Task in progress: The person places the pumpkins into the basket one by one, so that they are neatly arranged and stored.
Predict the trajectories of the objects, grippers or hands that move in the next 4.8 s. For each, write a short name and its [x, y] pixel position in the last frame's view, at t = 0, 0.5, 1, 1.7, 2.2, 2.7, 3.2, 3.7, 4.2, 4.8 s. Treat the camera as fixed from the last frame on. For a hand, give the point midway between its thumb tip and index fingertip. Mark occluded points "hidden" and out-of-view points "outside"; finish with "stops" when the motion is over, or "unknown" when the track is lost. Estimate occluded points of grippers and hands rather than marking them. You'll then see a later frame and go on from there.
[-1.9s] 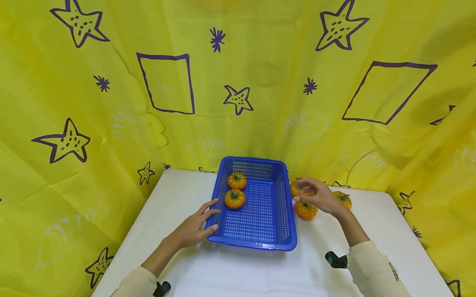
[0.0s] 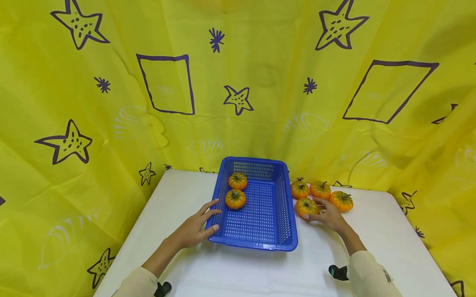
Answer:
small orange pumpkin: [306, 209] [307, 209] [308, 209] [314, 199] [307, 184] [291, 173] [272, 170] [259, 171] [251, 176] [249, 181]
right hand: [313, 208] [313, 209] [314, 209] [320, 199] [314, 182] [297, 172] [278, 169] [263, 170] [255, 174] [253, 179]

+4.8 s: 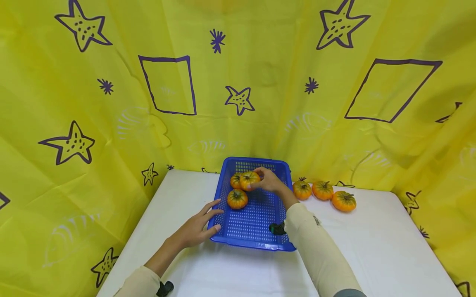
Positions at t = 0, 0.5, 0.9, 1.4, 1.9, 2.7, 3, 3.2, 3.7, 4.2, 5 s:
small orange pumpkin: [251, 181] [248, 182] [248, 183] [247, 186] [245, 191] [242, 193] [242, 193] [242, 194] [240, 196] stops
small orange pumpkin: [237, 200] [237, 200] [237, 200] [237, 203] [236, 210] [236, 213] [235, 214] [235, 215] stops
right hand: [255, 179] [252, 181] [251, 182] [252, 185] [250, 189] [248, 191] [247, 192] [247, 193] [246, 196] stops

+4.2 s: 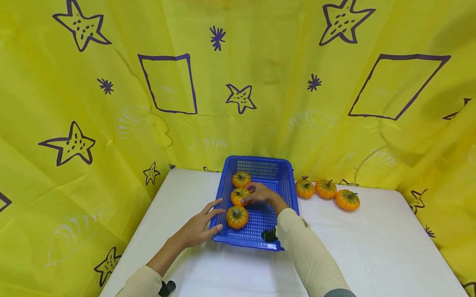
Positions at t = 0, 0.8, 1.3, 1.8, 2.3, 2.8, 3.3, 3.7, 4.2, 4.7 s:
right hand: [247, 196] [246, 197] [246, 197] [247, 198] [247, 197] [252, 186] [271, 174] [302, 170] [338, 178] [360, 187]

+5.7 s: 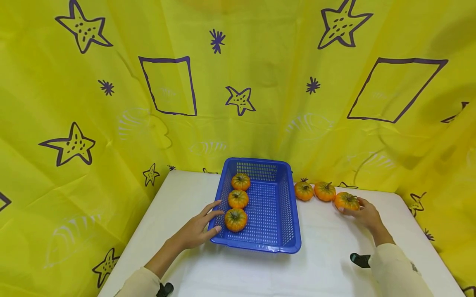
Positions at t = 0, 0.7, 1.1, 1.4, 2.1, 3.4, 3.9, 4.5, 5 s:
small orange pumpkin: [347, 203] [348, 204] [350, 202] [351, 198] [340, 183] [294, 174] [282, 174] [272, 175] [266, 178]
right hand: [356, 204] [356, 204] [359, 202] [357, 199] [346, 182] [301, 172] [288, 171] [277, 173] [272, 177]

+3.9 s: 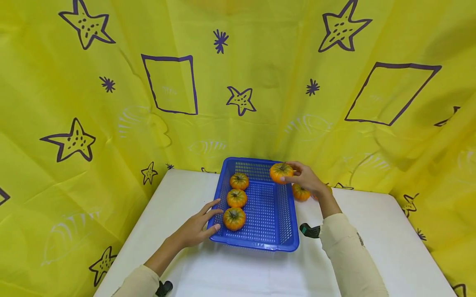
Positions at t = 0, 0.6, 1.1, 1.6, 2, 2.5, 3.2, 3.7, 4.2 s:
small orange pumpkin: [281, 173] [271, 175] [266, 177] [261, 180] [260, 183] stops
right hand: [287, 171] [276, 173] [270, 176] [265, 179] [264, 181] stops

